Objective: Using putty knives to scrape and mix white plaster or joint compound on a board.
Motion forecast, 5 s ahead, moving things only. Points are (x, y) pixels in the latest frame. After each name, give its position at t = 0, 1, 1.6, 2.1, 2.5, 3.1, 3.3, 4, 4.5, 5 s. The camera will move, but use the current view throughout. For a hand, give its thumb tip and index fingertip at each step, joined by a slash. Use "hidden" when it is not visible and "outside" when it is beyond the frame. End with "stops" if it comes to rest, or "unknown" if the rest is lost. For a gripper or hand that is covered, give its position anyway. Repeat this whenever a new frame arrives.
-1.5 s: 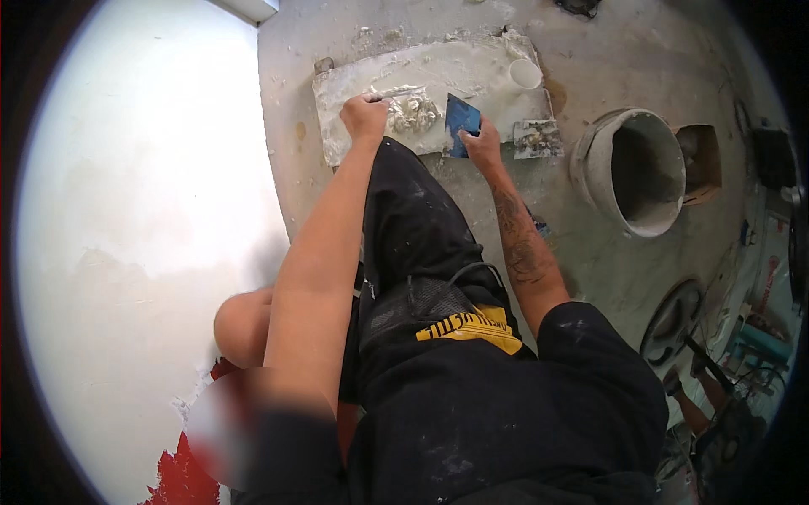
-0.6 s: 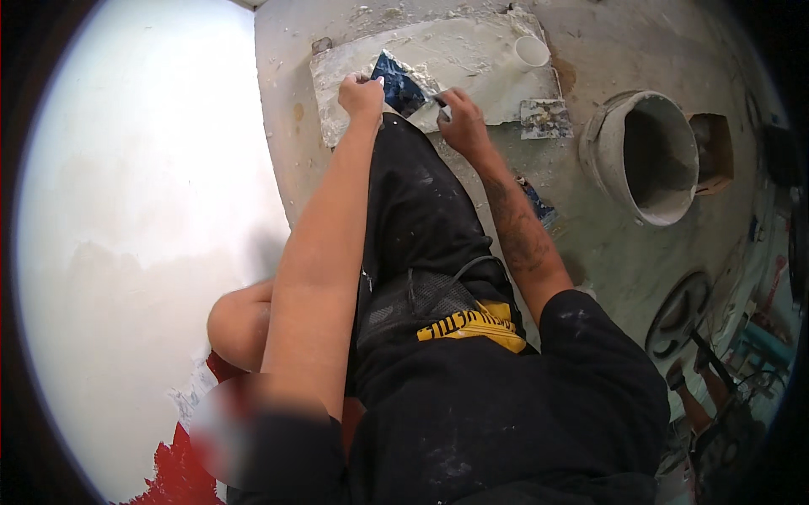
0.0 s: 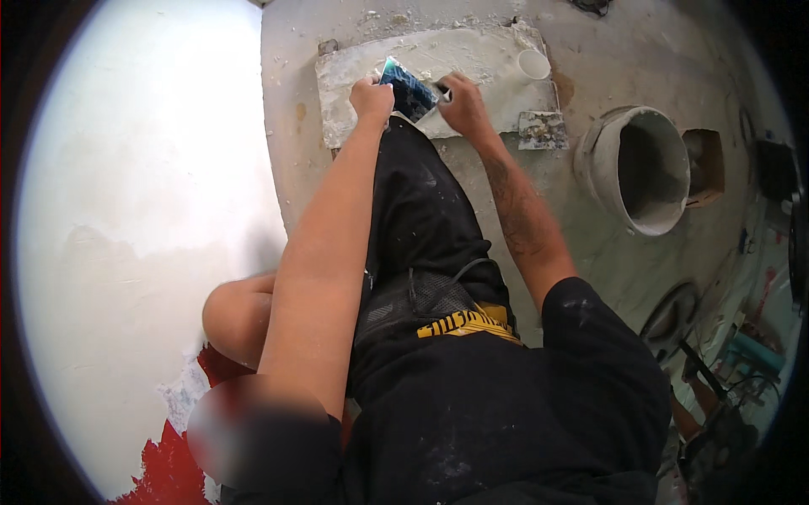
dark blue steel putty scraper: (407, 90) (426, 56) (359, 79) (423, 60) (394, 61) (402, 63) (405, 67) (410, 68) (444, 69) (434, 66)
blue steel putty scraper: (436, 91) (446, 73) (446, 68) (452, 83) (502, 76) (473, 70) (451, 65) (475, 55) (470, 51) (469, 66)
left hand: (387, 84)/(380, 81) (428, 55)/(420, 48) (411, 81)/(415, 82) (420, 59)/(418, 61) (385, 40)/(372, 39) (387, 57)/(381, 43) (393, 58)/(385, 45) (394, 59)/(384, 51) (426, 71)/(431, 62) (418, 70)/(422, 66)
right hand: (442, 98)/(438, 87) (444, 87)/(441, 83) (437, 86)/(436, 83) (452, 98)/(450, 98) (496, 80)/(502, 82) (470, 79)/(477, 72) (455, 80)/(465, 72) (469, 68)/(480, 64) (462, 64)/(472, 58) (476, 77)/(489, 66)

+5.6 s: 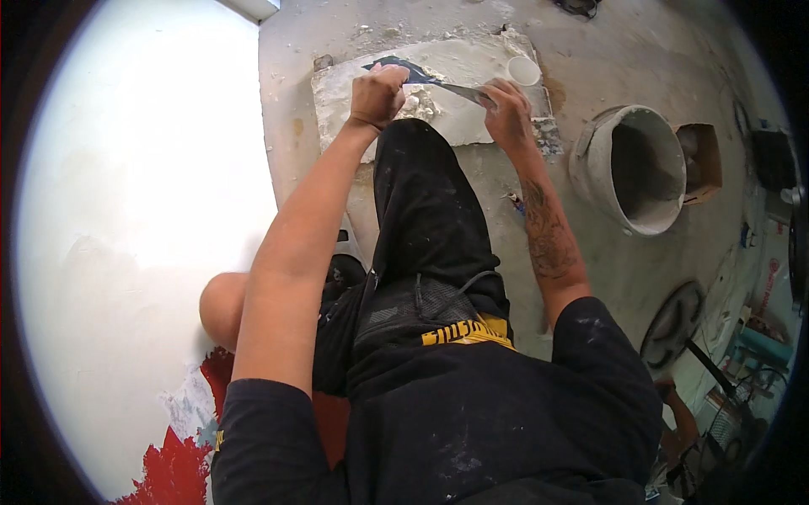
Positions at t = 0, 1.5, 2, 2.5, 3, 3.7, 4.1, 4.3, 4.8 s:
dark blue steel putty scraper: (404, 71) (217, 141) (192, 160) (188, 183) (189, 181) (196, 172) (196, 175) (194, 178) (194, 185)
blue steel putty scraper: hidden (431, 149) (418, 105) (420, 110) (440, 100) (450, 116) (454, 115) (449, 113) (436, 110)
left hand: (393, 85)/(407, 75) (184, 165)/(182, 155) (149, 169)/(153, 154) (141, 170)/(146, 149) (142, 158)/(152, 142) (156, 156)/(160, 135) (154, 152)/(158, 137) (156, 154)/(162, 139) (154, 158)/(160, 144)

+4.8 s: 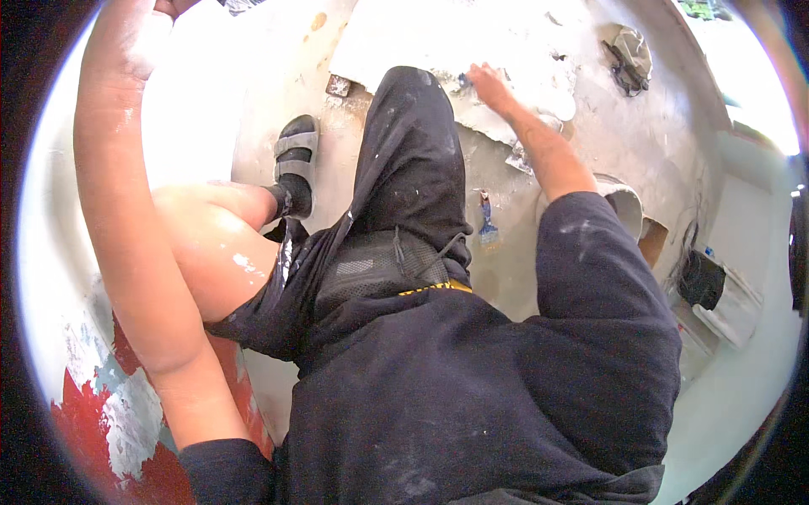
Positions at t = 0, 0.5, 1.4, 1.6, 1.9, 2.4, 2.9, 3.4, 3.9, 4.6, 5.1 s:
dark blue steel putty scraper: (240, 5) outside (229, 5) outside (231, 3) (240, 9) (244, 14) (239, 18) (235, 26) (250, 18) (258, 6)
blue steel putty scraper: (465, 80) (479, 91) (470, 75) (468, 71) (463, 64) (455, 64) (446, 65) (437, 53) (434, 34) (429, 11) (432, 37)
right hand: (479, 75)/(476, 76) (484, 85)/(477, 85) (478, 71)/(474, 71) (492, 67)/(486, 69) (471, 65)/(464, 67) (476, 71)/(474, 71) (461, 64)/(458, 64) (450, 51)/(447, 52) (445, 37)/(440, 40) (439, 4)/(426, 5) (440, 34)/(436, 37)

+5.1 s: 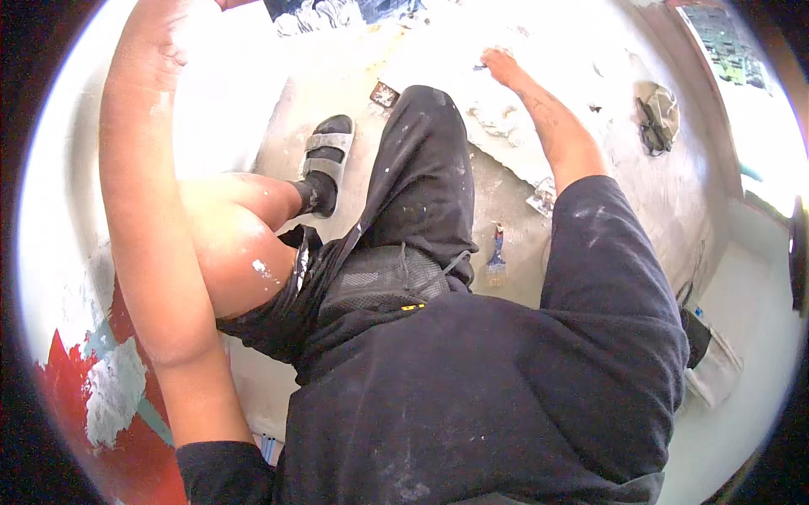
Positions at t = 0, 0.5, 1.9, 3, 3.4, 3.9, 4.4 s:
dark blue steel putty scraper: (339, 13) (337, 30) (296, 6) (250, 15) (286, 8) outside outside
blue steel putty scraper: (482, 64) (515, 50) hidden (530, 78) (528, 88) (518, 89) (543, 103)
right hand: (490, 63)/(485, 65) (524, 50)/(513, 47) (525, 133)/(530, 133) (531, 84)/(529, 84) (532, 91)/(529, 91) (522, 94)/(524, 93) (543, 92)/(546, 93)

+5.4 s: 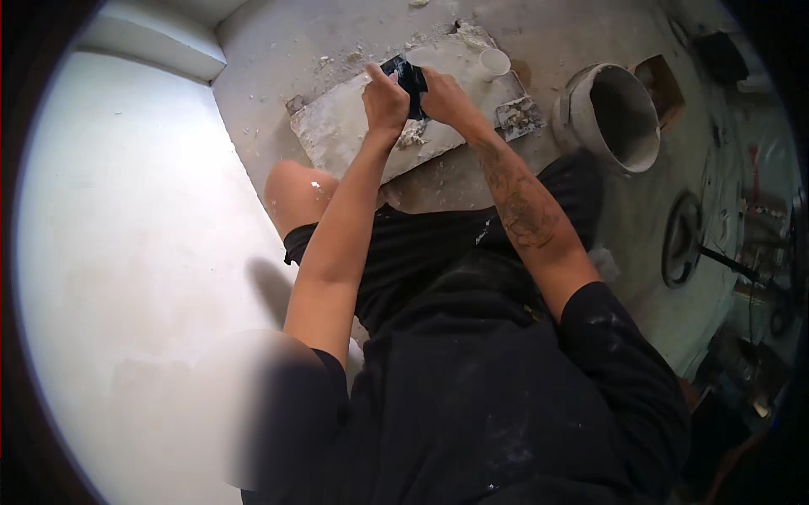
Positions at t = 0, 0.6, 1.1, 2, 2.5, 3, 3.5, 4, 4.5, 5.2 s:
dark blue steel putty scraper: (402, 81) (389, 83) (404, 90) (399, 101) (366, 81) (404, 82) (389, 67) (375, 93) (386, 105) (370, 109)
blue steel putty scraper: (420, 91) (448, 73) (432, 91) (413, 91) (434, 84) (411, 92) (411, 106) (442, 64) (403, 89) (433, 101)
left hand: (394, 74)/(379, 72) (382, 88)/(385, 83) (381, 99)/(395, 89) (370, 109)/(385, 100) (361, 84)/(354, 76) (391, 85)/(391, 77) (376, 74)/(377, 70) (367, 96)/(358, 92) (371, 101)/(360, 100) (359, 122)/(367, 114)
right hand: (425, 93)/(421, 71) (465, 85)/(465, 72) (464, 102)/(449, 92) (442, 92)/(428, 82) (452, 82)/(447, 79) (425, 90)/(422, 89) (436, 106)/(432, 107) (463, 74)/(458, 62) (427, 99)/(412, 91) (450, 112)/(440, 99)

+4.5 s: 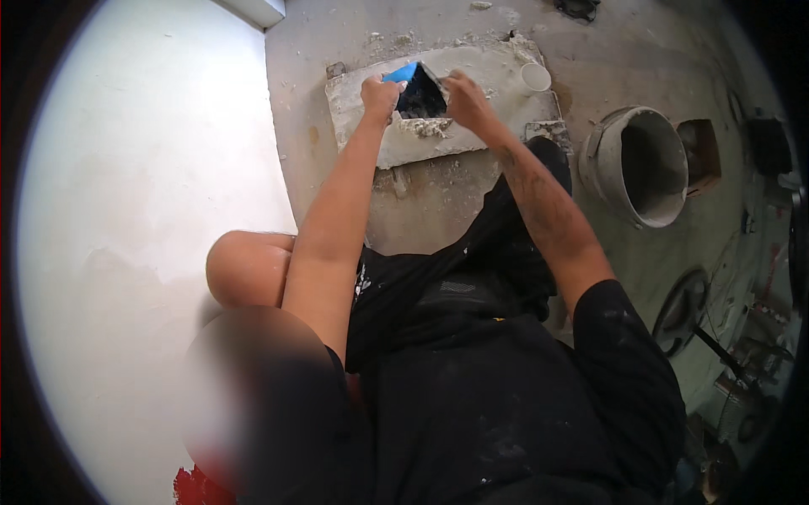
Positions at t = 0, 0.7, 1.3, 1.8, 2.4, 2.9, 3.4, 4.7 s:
dark blue steel putty scraper: (416, 92) (399, 92) (417, 88) (399, 98) (422, 83) (371, 74) (355, 78) hidden
blue steel putty scraper: (434, 80) (461, 99) (447, 114) (440, 89) (443, 93) (470, 98) (428, 141) (447, 101)
left hand: (402, 84)/(392, 81) (385, 101)/(395, 96) (404, 96)/(408, 83) (386, 101)/(373, 84) (405, 85)/(408, 80) (371, 83)/(360, 76) (364, 82)/(356, 78) (325, 5)/(325, 2)
right hand: (455, 96)/(442, 84) (474, 114)/(469, 99) (468, 127)/(455, 114) (459, 100)/(452, 95) (444, 103)/(439, 102) (473, 103)/(475, 99) (422, 154)/(418, 150) (450, 96)/(445, 85)

